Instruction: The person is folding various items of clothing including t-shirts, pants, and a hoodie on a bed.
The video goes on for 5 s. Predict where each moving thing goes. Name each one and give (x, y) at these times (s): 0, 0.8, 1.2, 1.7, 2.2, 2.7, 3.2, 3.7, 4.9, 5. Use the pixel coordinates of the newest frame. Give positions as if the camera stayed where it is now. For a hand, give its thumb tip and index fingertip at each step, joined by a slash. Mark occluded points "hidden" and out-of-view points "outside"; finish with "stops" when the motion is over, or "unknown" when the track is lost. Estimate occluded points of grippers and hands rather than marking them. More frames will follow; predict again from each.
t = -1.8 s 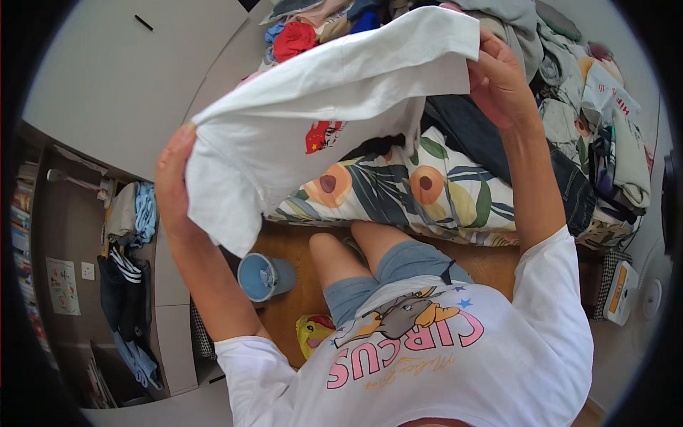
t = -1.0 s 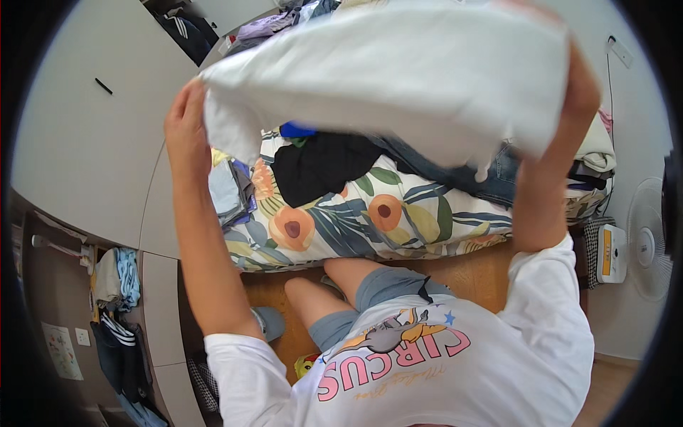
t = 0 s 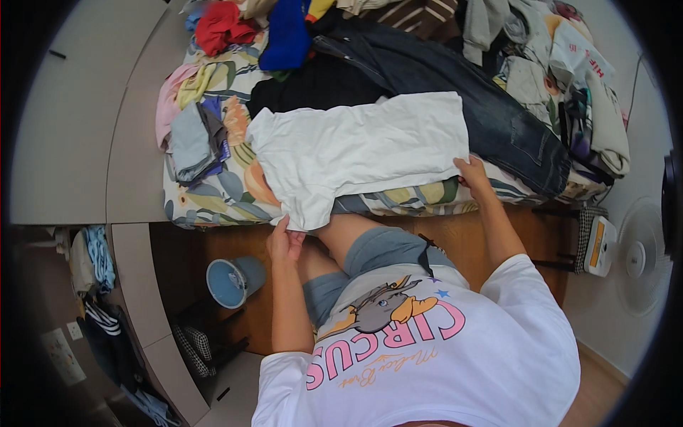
white t-shirt with red print: (357, 149) (344, 163) (364, 171) (391, 149) (392, 146) (351, 96) (368, 163) (372, 156) (412, 145) (426, 134)
left hand: (284, 218)/(287, 214) (162, 273)/(158, 246) (299, 271)/(296, 262) (355, 72)/(351, 76) (348, 91)/(343, 93) (170, 217)/(158, 189) (316, 255)/(317, 242) (294, 165)/(296, 160) (381, 152)/(358, 119) (422, 175)/(400, 146)
right hand: (457, 155)/(461, 159) (579, 124)/(562, 101) (511, 172)/(508, 172) (513, 181)/(511, 185) (516, 173)/(513, 176) (518, 106)/(508, 99) (409, 205)/(402, 182) (357, 188)/(356, 185) (360, 217)/(358, 194) (360, 222)/(360, 206)

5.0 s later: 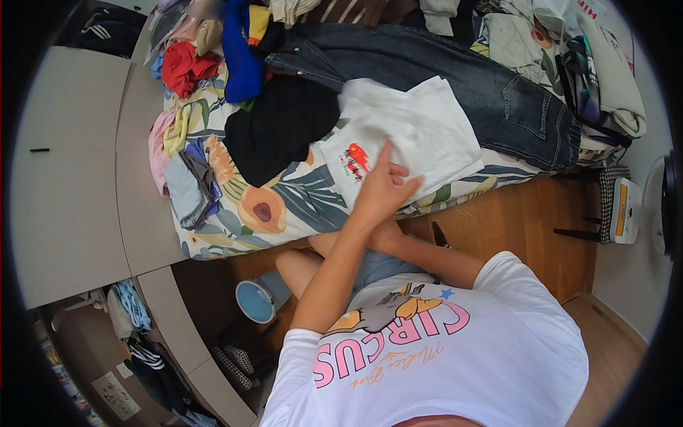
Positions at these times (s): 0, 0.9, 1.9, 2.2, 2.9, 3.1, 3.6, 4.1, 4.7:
white t-shirt with red print: (403, 133) (354, 171) (359, 173) (362, 173) (161, 168) (167, 183) (183, 180) (183, 191) (183, 191)
black t-shirt: (277, 126) (277, 126) (277, 126) (277, 126) (277, 126) (277, 126) (277, 126) (275, 125) (319, 177)
left hand: (405, 182)/(380, 153) (307, 198)/(298, 178) (410, 228)/(409, 201) (363, 195)/(344, 190) (158, 189)/(169, 172) (158, 205)/(167, 196) (204, 181)/(186, 180) (310, 143)/(304, 133) (350, 221)/(345, 217)
right hand: (358, 233)/(356, 216) (320, 191)/(315, 166) (340, 136)/(332, 118) (402, 147)/(399, 128) (413, 153)/(409, 133) (413, 155)/(409, 135) (412, 158)/(410, 138) (403, 160)/(400, 138) (403, 153)/(402, 134)

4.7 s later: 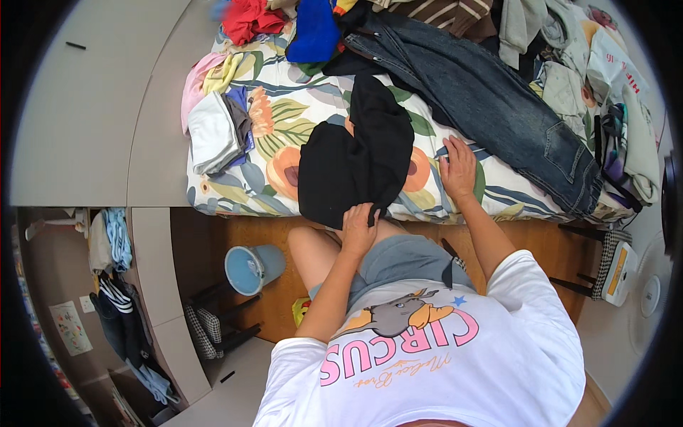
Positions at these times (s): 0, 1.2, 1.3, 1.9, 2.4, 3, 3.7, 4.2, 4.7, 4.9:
black t-shirt: (355, 160) (372, 173) (388, 172) (396, 167) (405, 170) stops
left hand: (377, 212)/(371, 206) (239, 92)/(224, 82) (249, 94)/(231, 84) (329, 211)/(317, 212) (393, 207)/(393, 198) (384, 210)/(383, 197) stops
right hand: (443, 160)/(447, 141) (487, 73)/(482, 41) (494, 78)/(496, 51) (500, 165)/(503, 154) (481, 159)/(472, 142) (474, 166)/(470, 143) stops

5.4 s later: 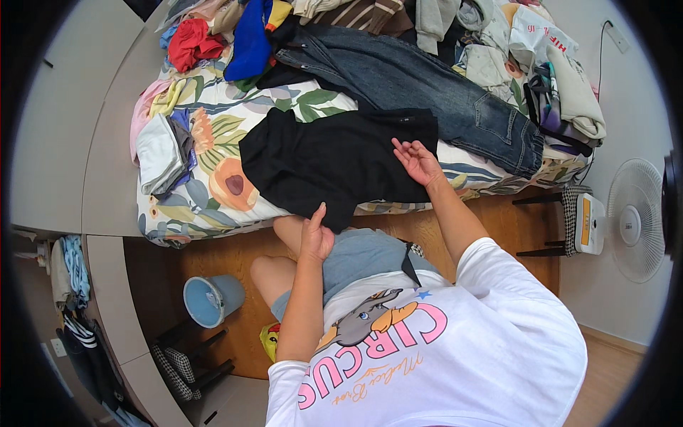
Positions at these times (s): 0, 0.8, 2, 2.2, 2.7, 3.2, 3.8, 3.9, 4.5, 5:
black t-shirt: (337, 160) (338, 159) (206, 35) (256, 82) (307, 169) (283, 172) (338, 157) (341, 155) (373, 147) (369, 145)
left hand: (323, 207)/(323, 196) (323, 206)/(324, 196) (83, 134)/(89, 125) (152, 163)/(160, 153) (250, 225)/(257, 223) (246, 225)/(255, 220) (236, 211)/(247, 198) (245, 194)/(254, 180) (310, 177)/(301, 176) (310, 169)/(302, 162)
right hand: (410, 150)/(418, 150) (411, 147)/(408, 140) outside (454, 47)/(444, 47) (362, 94)/(363, 79) (259, 135)/(257, 125) (294, 203)/(288, 174) (299, 210)/(293, 185) (364, 231)/(358, 223) (318, 160)/(320, 138)

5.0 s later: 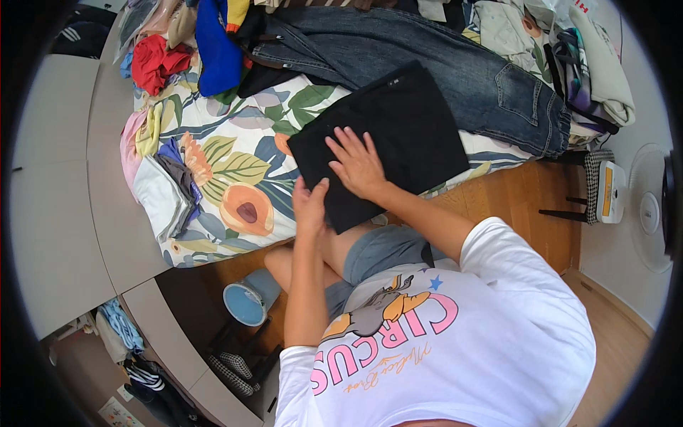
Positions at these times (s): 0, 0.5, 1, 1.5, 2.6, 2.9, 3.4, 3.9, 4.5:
black t-shirt: (384, 144) (331, 153) (340, 163) (340, 153) (150, 199) (156, 194) (151, 204) stops
multicolored knit sweater: (220, 51) (220, 51) (220, 51) (220, 51) (220, 51) (226, 38) (258, 167) (276, 179) (198, 178)
left hand: (323, 182)/(313, 172) (333, 172)/(301, 151) (398, 201)/(390, 180) (341, 187)/(326, 180) (165, 194)/(145, 195) (179, 189)/(159, 188) (239, 211)/(241, 205) (285, 216)/(282, 194) (70, 203)/(74, 196)
right hand: (329, 167)/(327, 141) (340, 141)/(324, 136) (319, 160)/(300, 145) (382, 158)/(386, 139) (231, 62)/(245, 45) (232, 41)/(246, 18) (338, 190)/(318, 187) (339, 170)/(321, 148) (314, 78)/(303, 39)

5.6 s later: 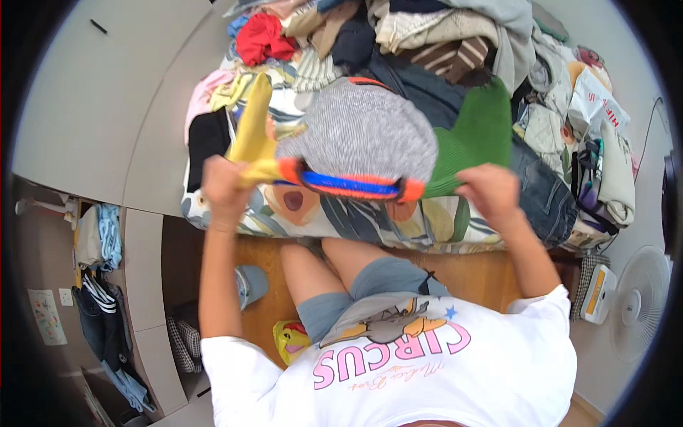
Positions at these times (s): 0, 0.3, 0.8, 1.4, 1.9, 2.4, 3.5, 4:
multicolored knit sweater: (363, 139) (352, 176) (354, 179) (350, 177) (349, 179) (349, 180) (360, 182) (357, 178)
left hand: (252, 178)/(243, 170) (295, 245)/(296, 232) (298, 164)/(284, 163) (225, 223)/(230, 212) (220, 206)/(230, 197) (377, 229)/(374, 204) (312, 231)/(316, 223) (289, 188)/(306, 194)
right hand: (454, 188)/(459, 176) (442, 212)/(444, 209) (488, 143)/(484, 148) (544, 175)/(534, 168) (337, 238)/(330, 209) (444, 217)/(448, 194) (434, 213)/(425, 204) (423, 155)/(418, 163)

